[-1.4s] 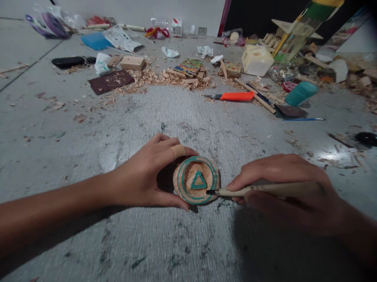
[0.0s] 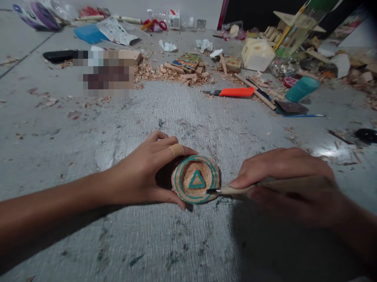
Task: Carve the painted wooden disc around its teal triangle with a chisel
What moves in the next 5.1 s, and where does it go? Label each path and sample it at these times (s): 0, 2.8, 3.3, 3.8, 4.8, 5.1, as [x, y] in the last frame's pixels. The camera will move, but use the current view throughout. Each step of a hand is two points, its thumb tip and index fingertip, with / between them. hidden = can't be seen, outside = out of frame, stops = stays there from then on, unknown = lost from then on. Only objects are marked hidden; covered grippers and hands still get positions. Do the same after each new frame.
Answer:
wooden disc with teal triangle and rings: [196, 179] [194, 188] [194, 186] stops
wooden-handled chisel: [268, 187] hidden [273, 209] [252, 209] [261, 195] [261, 194]
left hand: [190, 215]/[197, 158] [186, 221]/[192, 165] [186, 222]/[192, 165] [187, 220]/[191, 165] [188, 215]/[193, 164] [188, 216]/[193, 164]

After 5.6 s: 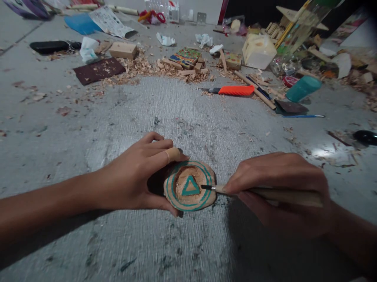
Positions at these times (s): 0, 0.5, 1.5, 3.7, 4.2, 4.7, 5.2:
wooden-handled chisel: [259, 193] [250, 179] [255, 189] hidden [253, 194] [247, 197] [251, 204]
left hand: [183, 220]/[190, 164] [183, 221]/[189, 165] [184, 215]/[189, 165] [184, 215]/[199, 169] stops
right hand: [238, 193]/[229, 199] [233, 184]/[227, 185] [233, 190]/[226, 194] unknown

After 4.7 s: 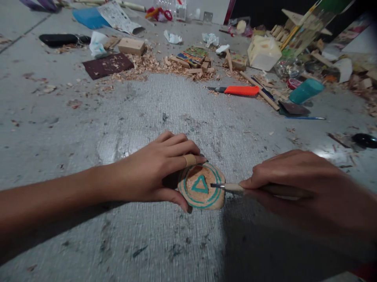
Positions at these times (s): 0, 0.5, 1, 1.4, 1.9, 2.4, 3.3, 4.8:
wooden disc with teal triangle and rings: [201, 186] [201, 185] [201, 185] [201, 184] [201, 183] [200, 182] [180, 108] [169, 110]
wooden-handled chisel: [256, 190] [258, 196] [259, 196] [253, 206] [260, 200] [251, 213] hidden [292, 154]
left hand: [195, 209]/[208, 165] [194, 209]/[208, 164] [193, 208]/[207, 164] [193, 208]/[207, 164] [193, 207]/[206, 163] [196, 210]/[205, 164] [176, 129]/[189, 93] [127, 107]/[178, 105]
right hand: [245, 188]/[251, 202] [249, 194]/[246, 199] [244, 193]/[245, 201] [246, 199]/[241, 207] [251, 193]/[247, 201] [240, 206]/[235, 208] unknown

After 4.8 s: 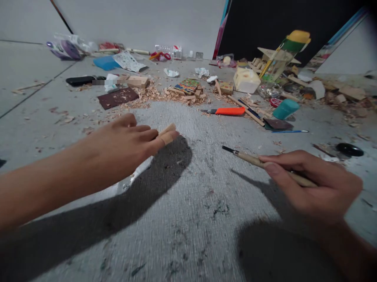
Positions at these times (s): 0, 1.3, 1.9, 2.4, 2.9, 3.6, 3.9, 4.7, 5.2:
wooden disc with teal triangle and rings: [167, 133] [199, 192] [207, 196] [203, 200] [198, 196] [188, 196] [187, 193] [182, 204] [179, 205]
wooden-handled chisel: [268, 166] hidden [253, 201] [254, 205] [249, 205] [241, 202] [242, 199] [243, 207] [240, 211]
left hand: [134, 134]/[175, 128] [189, 212]/[201, 177] [188, 207]/[215, 177] [189, 224]/[214, 177] [191, 225]/[208, 170] [193, 232]/[199, 174] [196, 234]/[197, 176] [193, 248]/[193, 187] [190, 244]/[198, 183]

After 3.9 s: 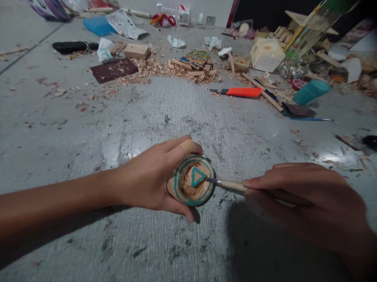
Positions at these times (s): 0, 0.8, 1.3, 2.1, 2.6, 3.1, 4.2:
wooden disc with teal triangle and rings: [192, 181] [186, 192] [183, 194] [185, 195] [184, 193] stops
wooden-handled chisel: [256, 192] [258, 202] [257, 208] [232, 208] [229, 207] [234, 208] [224, 191]
left hand: [201, 224]/[204, 163] [197, 239]/[199, 175] [195, 234]/[206, 171] [195, 240]/[198, 179] [193, 239]/[196, 177] [190, 234]/[195, 174] [190, 233]/[194, 174]
right hand: [248, 186]/[242, 192] [249, 199]/[246, 207] [242, 208]/[240, 208] [244, 217]/[259, 240] [248, 220]/[241, 244] [246, 220]/[237, 231] [238, 196]/[242, 209]

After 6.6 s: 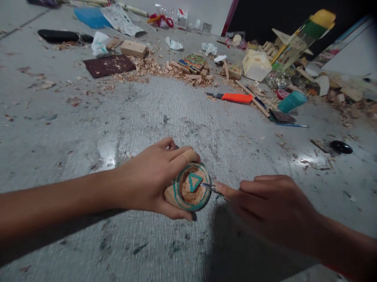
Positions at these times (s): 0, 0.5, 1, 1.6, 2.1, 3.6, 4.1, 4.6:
wooden-handled chisel: [227, 193] [238, 194] [232, 191] [225, 188] [233, 188] [218, 185] [221, 190] [223, 194]
left hand: [196, 220]/[198, 170] [196, 221]/[197, 170] [198, 219]/[198, 170] [197, 221]/[200, 171] [194, 220]/[199, 170] [195, 228]/[196, 176] [194, 233]/[196, 175] [193, 222]/[191, 168]

